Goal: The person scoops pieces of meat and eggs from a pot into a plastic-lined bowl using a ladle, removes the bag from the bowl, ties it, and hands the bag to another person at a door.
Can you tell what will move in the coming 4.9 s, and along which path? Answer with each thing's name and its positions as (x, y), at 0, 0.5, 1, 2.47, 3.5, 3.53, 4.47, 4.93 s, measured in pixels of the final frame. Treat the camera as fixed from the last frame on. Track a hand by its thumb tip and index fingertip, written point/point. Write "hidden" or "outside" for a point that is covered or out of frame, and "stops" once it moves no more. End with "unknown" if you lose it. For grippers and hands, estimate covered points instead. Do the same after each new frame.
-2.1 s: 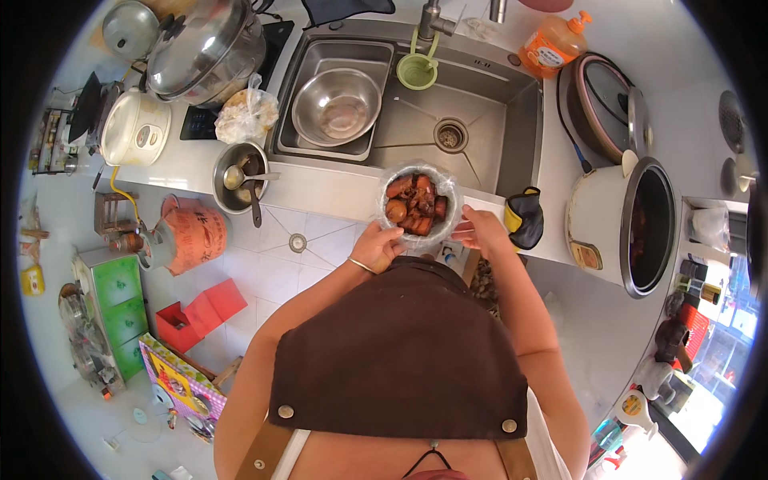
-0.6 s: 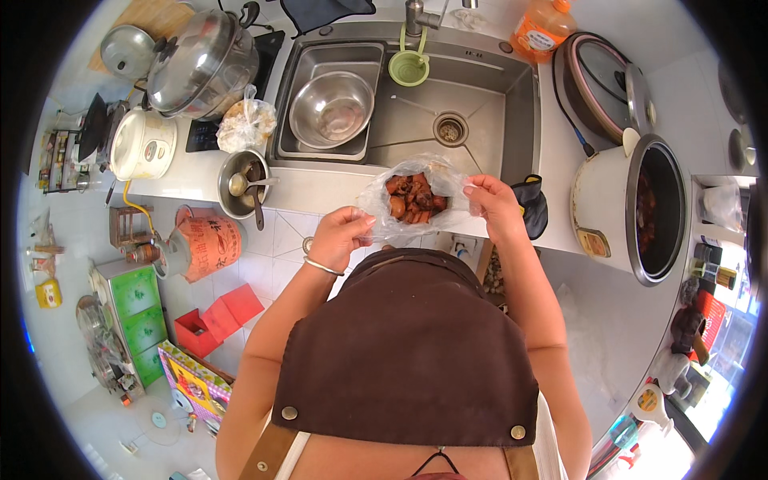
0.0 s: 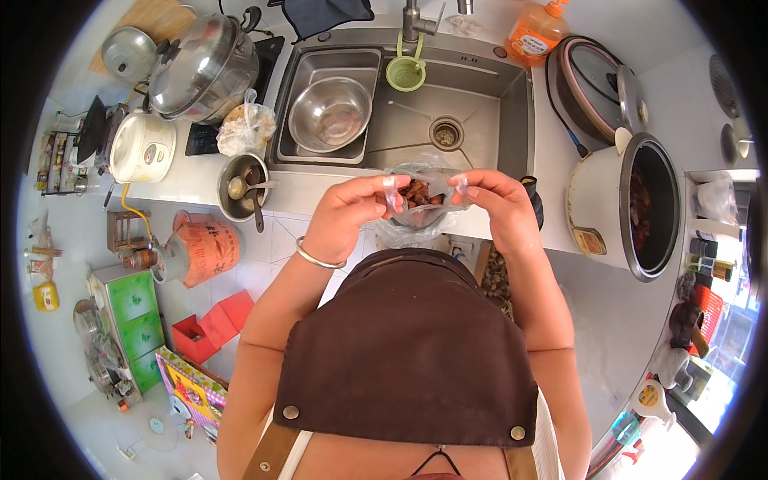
clear plastic bag of braised meat and eggs: (420, 202) (422, 204) (418, 201) (422, 208) (421, 217) (421, 217) (424, 213) (417, 202)
left hand: (382, 201)/(398, 180) (410, 207)/(421, 163) (411, 209)/(411, 165) (410, 188)/(414, 183) (418, 194)/(411, 189) (419, 193)/(414, 187) (414, 187)/(415, 184) (407, 215)/(405, 202)
right hand: (467, 190)/(455, 181) (432, 200)/(421, 191) (443, 194)/(435, 191) (426, 181)/(414, 174) (435, 181)/(427, 174) (429, 183)/(420, 177) (421, 185)/(417, 180) (427, 179)/(424, 175)

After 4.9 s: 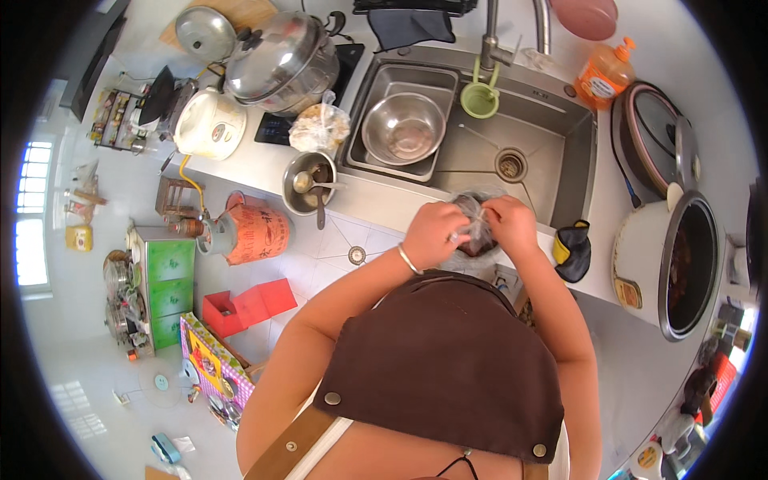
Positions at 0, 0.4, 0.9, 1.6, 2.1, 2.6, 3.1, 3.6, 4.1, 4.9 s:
clear plastic bag of braised meat and eggs: (476, 228) (475, 226) (477, 229) (490, 231) (498, 244) (484, 240) (491, 236) (472, 231) (462, 215) outside
small plastic bag of pale food: (319, 127) (321, 122) (320, 123) (466, 211) (487, 223) (479, 224) (486, 222) (469, 230) (468, 215) outside
left hand: (465, 239)/(465, 227) (333, 138)/(317, 127) (304, 110)/(304, 108) (431, 184)/(437, 176) (467, 225)/(474, 220) (436, 242)/(436, 238) (442, 208)/(454, 210) (428, 209)/(424, 189) (457, 235)/(462, 217) (455, 312)/(460, 311)
right hand: (489, 208)/(487, 204) (514, 205)/(512, 193) (526, 220)/(526, 213) (511, 191)/(512, 196) (518, 197)/(516, 200) (526, 200)/(516, 202) (534, 209)/(523, 198) (492, 217)/(485, 222) (541, 209)/(523, 205) outside

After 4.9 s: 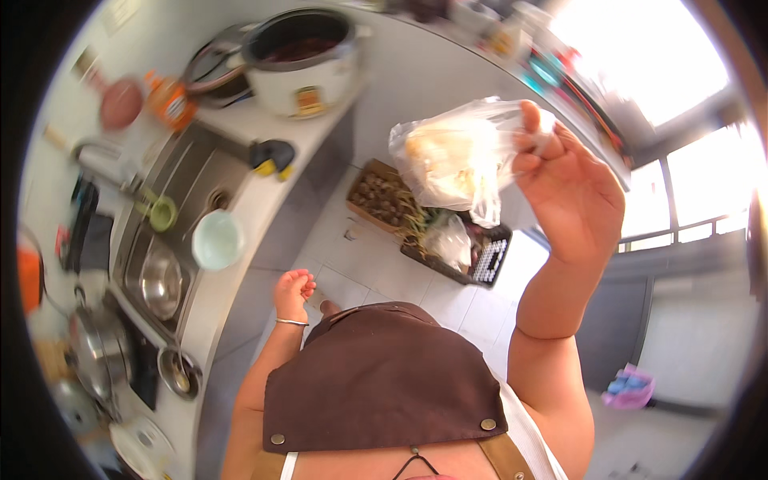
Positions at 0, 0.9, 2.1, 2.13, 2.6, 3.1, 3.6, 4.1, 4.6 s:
clear plastic bag of braised meat and eggs: (456, 162) (651, 313) (669, 221) (669, 219) (664, 209) (664, 207) (668, 195) (651, 188) (654, 186)
small plastic bag of pale food: (449, 158) (653, 309) (669, 219) (669, 217) (665, 208) (664, 206) (668, 192) (651, 187) (654, 184)
left hand: (302, 275)/(304, 271) (591, 291)/(586, 291) (664, 211)/(664, 214) (664, 209)/(664, 211) (661, 201)/(659, 197) (661, 189)/(658, 194) (668, 172)/(667, 171) (655, 171)/(660, 169) (653, 166)/(658, 163)
right hand: (592, 161)/(546, 115) (670, 316)/(667, 306) (676, 219)/(674, 216) (675, 217)/(674, 215) (670, 193)/(669, 192) (667, 195)/(667, 189) (671, 180)/(671, 179) (647, 165)/(646, 155) (655, 168)/(657, 166)

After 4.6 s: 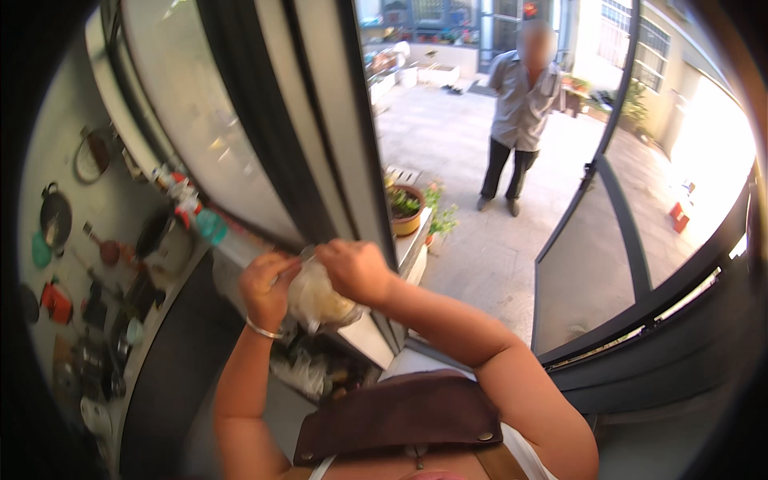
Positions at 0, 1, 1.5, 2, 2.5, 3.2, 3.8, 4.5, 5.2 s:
clear plastic bag of braised meat and eggs: (322, 300) (328, 311) (329, 311) (327, 310) (330, 312) (330, 314) (334, 315) (437, 311) (532, 239)
small plastic bag of pale food: (322, 296) (327, 308) (328, 308) (326, 306) (328, 309) (329, 312) (339, 312) (442, 306) (536, 230)
left hand: (296, 267)/(293, 260) (316, 267)/(315, 265) (312, 264)/(312, 264) (313, 264)/(311, 261) (316, 270)/(306, 265) (306, 267)/(300, 266) (298, 264)/(300, 256) (278, 290)/(283, 289) (344, 289)/(350, 282)
right hand: (330, 263)/(324, 259) (318, 258)/(322, 257) (325, 270)/(330, 270) (320, 259)/(323, 265) (313, 266)/(314, 262) (310, 277)/(307, 262) (309, 279)/(313, 281) (428, 267)/(431, 270) (548, 187)/(549, 191)

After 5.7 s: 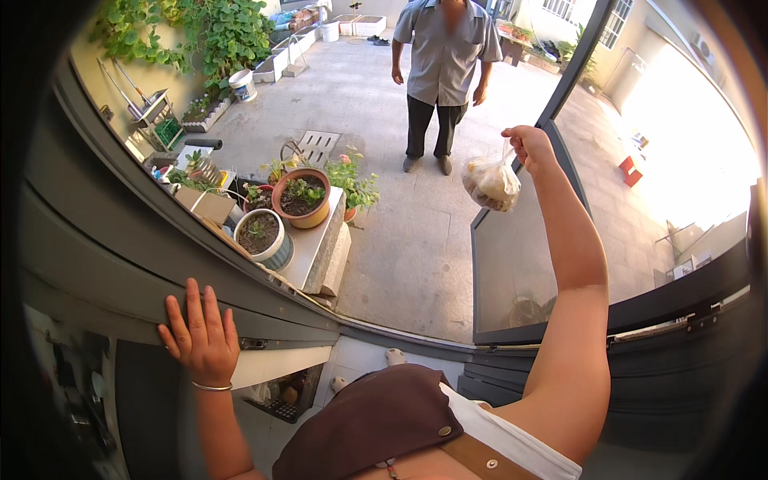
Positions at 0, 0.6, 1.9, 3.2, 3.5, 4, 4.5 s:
clear plastic bag of braised meat and eggs: (491, 187) (488, 161) (471, 151) (464, 149) (460, 147) (467, 138) (475, 130)
small plastic bag of pale food: (492, 179) (488, 154) (471, 147) (464, 145) (460, 143) (466, 134) (474, 126)
right hand: (509, 130)/(504, 133) (506, 105)/(502, 109) (497, 102)/(481, 110) (489, 101)/(473, 107) (486, 100)/(469, 103) (491, 89)/(475, 93) (496, 82)/(487, 85)

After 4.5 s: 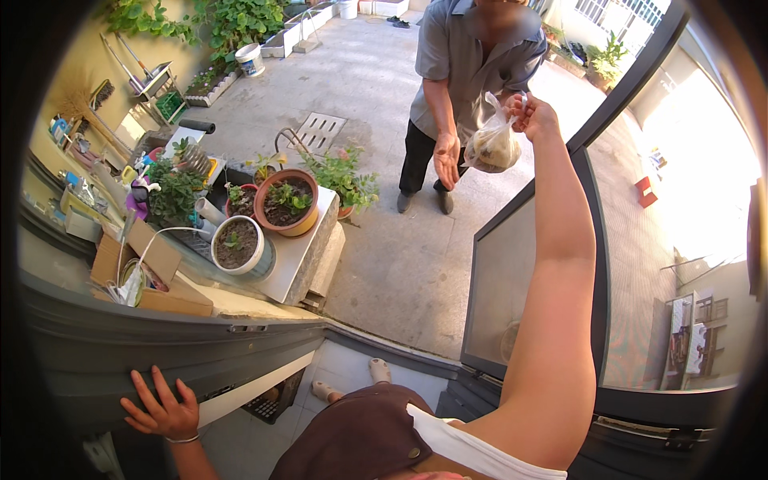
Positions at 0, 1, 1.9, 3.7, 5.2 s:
clear plastic bag of braised meat and eggs: (493, 149) (470, 159) (461, 151) (469, 154) (458, 150)
small plastic bag of pale food: (493, 144) (471, 154) (461, 145) (469, 150) (458, 144)
right hand: (528, 93)/(517, 96) (497, 117)/(488, 118) (485, 113)/(479, 108) (484, 122)/(487, 122) (489, 102)/(476, 103)

